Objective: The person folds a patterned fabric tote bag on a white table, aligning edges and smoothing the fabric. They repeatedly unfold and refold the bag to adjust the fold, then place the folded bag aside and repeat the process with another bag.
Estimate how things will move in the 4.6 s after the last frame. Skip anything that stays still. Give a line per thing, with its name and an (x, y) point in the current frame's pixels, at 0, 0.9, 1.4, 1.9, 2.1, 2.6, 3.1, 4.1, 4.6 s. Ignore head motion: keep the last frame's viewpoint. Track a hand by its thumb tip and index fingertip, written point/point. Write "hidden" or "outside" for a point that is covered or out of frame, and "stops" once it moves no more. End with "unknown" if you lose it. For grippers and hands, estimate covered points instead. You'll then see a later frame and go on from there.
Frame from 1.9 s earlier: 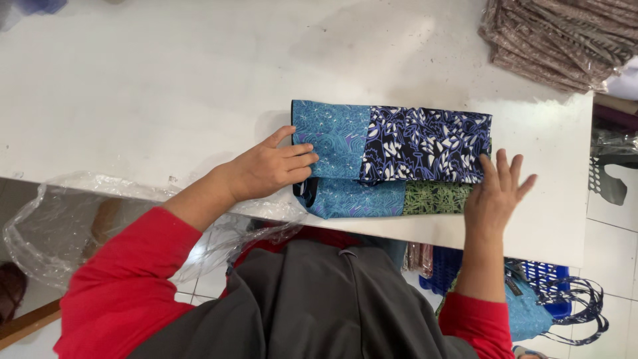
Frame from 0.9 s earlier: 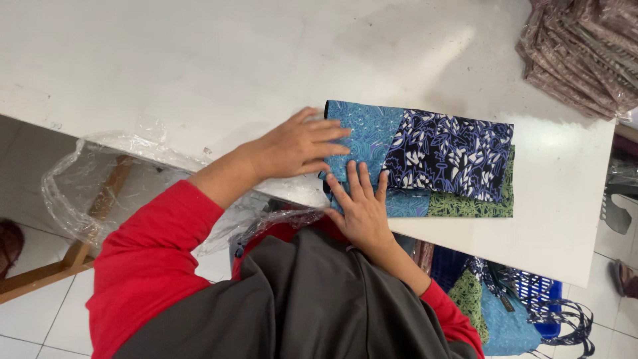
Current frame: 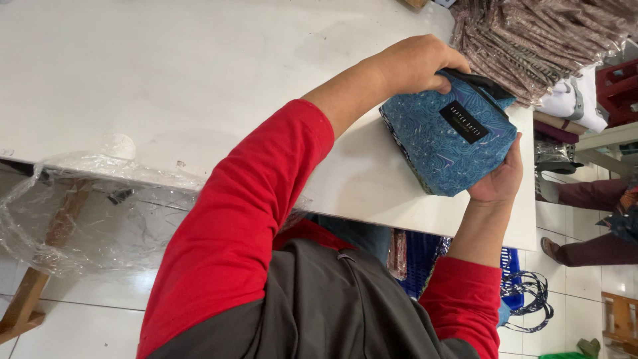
blue, navy and green patchwork tote bag: (449, 135) (374, 162) (375, 158) (360, 150) (335, 145) (311, 140) (319, 142) (302, 137) (307, 131)
left hand: (442, 91)/(465, 72) (310, 186)/(327, 181) (311, 214)/(330, 196) (298, 141)/(303, 110) (269, 108)/(276, 79) (333, 236)/(359, 231) (316, 234)/(342, 220) (287, 242)/(309, 209) (300, 87)/(282, 44)
right hand: (520, 134)/(494, 117) (449, 150)/(470, 140) (460, 141)/(461, 139) (398, 194)/(407, 168) (365, 211)/(379, 183) (357, 198)/(357, 169) (340, 200)/(347, 169) (362, 218)/(350, 190) (334, 209)/(332, 197)

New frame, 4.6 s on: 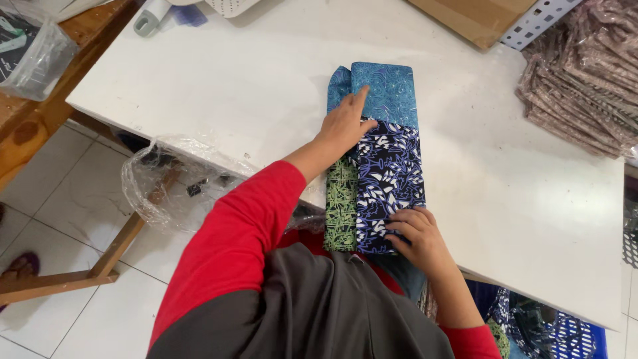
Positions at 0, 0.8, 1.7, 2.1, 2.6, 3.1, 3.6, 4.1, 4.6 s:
blue, navy and green patchwork tote bag: (374, 162) (375, 154) (371, 129) (374, 134) (372, 132) (374, 146) (370, 157) (367, 148) (378, 116)
left hand: (372, 124)/(364, 87) (331, 233)/(359, 239) (359, 199)/(377, 167) (388, 82)/(394, 54) (339, 202)/(359, 174) (373, 99)/(370, 84) (368, 117)/(373, 110) (342, 212)/(363, 182) (355, 95)/(369, 90)
right hand: (389, 238)/(389, 226) (375, 241)/(366, 212) (403, 155)/(423, 133) (365, 161)/(366, 147) (363, 156)/(359, 135) (362, 150)/(368, 131) (395, 115)/(416, 92) (362, 162)/(361, 139) (460, 99)/(408, 112)

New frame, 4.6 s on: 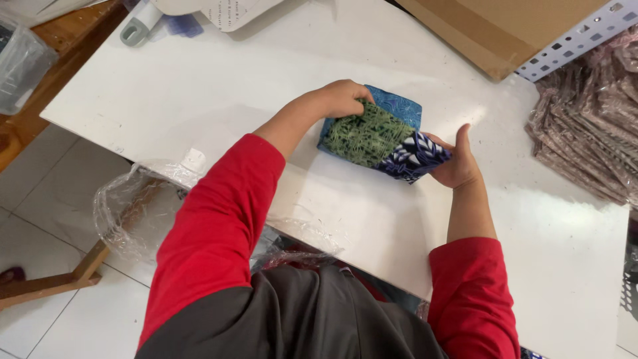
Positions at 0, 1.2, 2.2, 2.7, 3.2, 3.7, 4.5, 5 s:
blue, navy and green patchwork tote bag: (381, 135) (386, 112) (408, 192) (403, 187) (406, 200) (383, 183) (378, 188) (380, 188)
left hand: (358, 111)/(373, 106) (383, 132)/(399, 110) (390, 157)/(387, 137) (380, 156)/(377, 136) (356, 192)/(374, 166) (317, 216)/(345, 219) (323, 248)/(342, 235) (350, 239)/(366, 226)
right hand: (469, 123)/(413, 131) (470, 132)/(458, 123) (423, 152)/(426, 131) (450, 193)/(458, 192) (455, 247)/(475, 204) (386, 208)/(390, 181) (380, 262)/(386, 251) (381, 268)/(380, 269)

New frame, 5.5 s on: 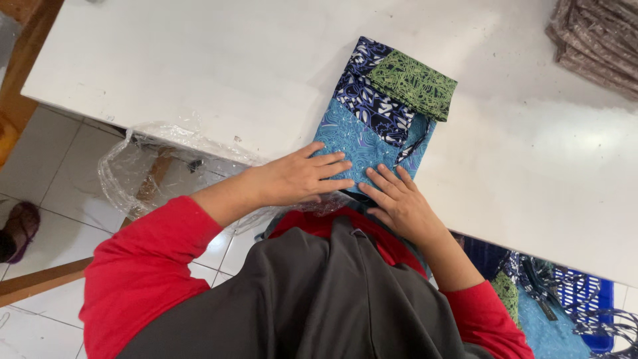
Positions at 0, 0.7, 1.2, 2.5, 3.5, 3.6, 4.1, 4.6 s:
blue, navy and green patchwork tote bag: (383, 120) (399, 106) (395, 100) (363, 127) (313, 102) (308, 101) (298, 97) (303, 89)
left hand: (319, 201)/(350, 180) (354, 102)/(361, 89) (359, 66)/(351, 49) (352, 49)/(349, 47) (252, 82)/(214, 53) (223, 85)/(186, 55) (271, 135)/(268, 127) (265, 105)/(262, 99)
right hand: (368, 213)/(360, 183) (485, 113)/(442, 103) (432, 83)/(434, 83) (398, 153)/(408, 159) (365, 188)/(369, 192) (387, 146)/(394, 141) (376, 125)/(384, 122) (363, 113)/(376, 108)

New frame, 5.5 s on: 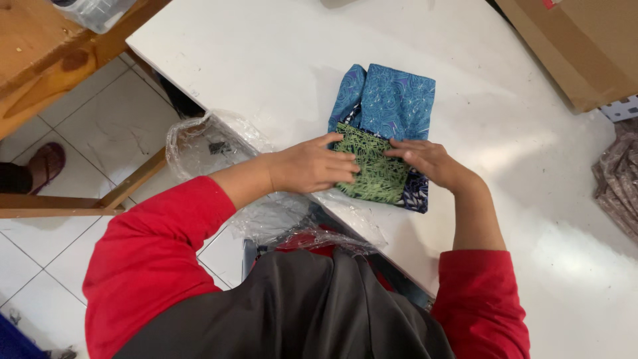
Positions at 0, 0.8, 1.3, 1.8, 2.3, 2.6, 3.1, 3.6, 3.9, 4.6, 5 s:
blue, navy and green patchwork tote bag: (383, 138) (392, 81) (387, 102) (400, 117) (398, 118) (400, 122) (405, 121) (409, 122) (411, 126) (413, 130) (408, 129)
left hand: (338, 183)/(354, 178) (352, 45)/(348, 43) (373, 95)/(367, 68) (373, 149)/(373, 146) (351, 97)/(352, 91) (354, 107)/(354, 102) (363, 140)/(374, 127) (356, 137)/(363, 129) (361, 145)/(370, 134) (365, 158)/(372, 155) (365, 158)/(370, 157)
right hand: (405, 154)/(390, 152) (428, 74)/(441, 79) (415, 94)/(433, 72) (431, 157)/(435, 154) (421, 156)/(426, 136) (408, 163)/(423, 136) (400, 165)/(404, 130) (396, 166)/(406, 133) (393, 167)/(408, 133) (405, 177)/(410, 153) (433, 166)/(434, 161)

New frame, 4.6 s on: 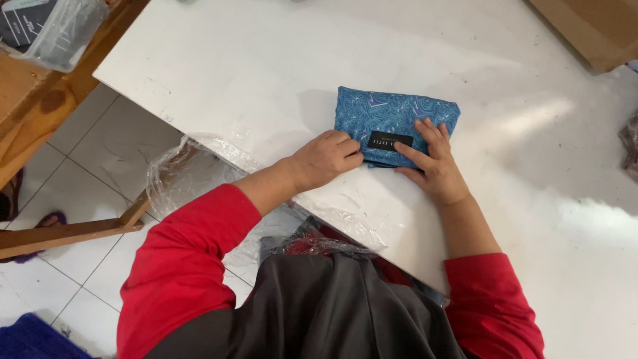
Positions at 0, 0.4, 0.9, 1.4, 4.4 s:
blue, navy and green patchwork tote bag: (395, 127) (390, 125) (387, 123) (381, 118) hidden
left hand: (348, 163)/(354, 159) (349, 162)/(354, 161) (347, 159)/(352, 160) (371, 171)/(384, 145) unknown
right hand: (397, 173)/(398, 148) (427, 157)/(427, 151) (436, 142)/(445, 145) (400, 120)/(403, 94) outside

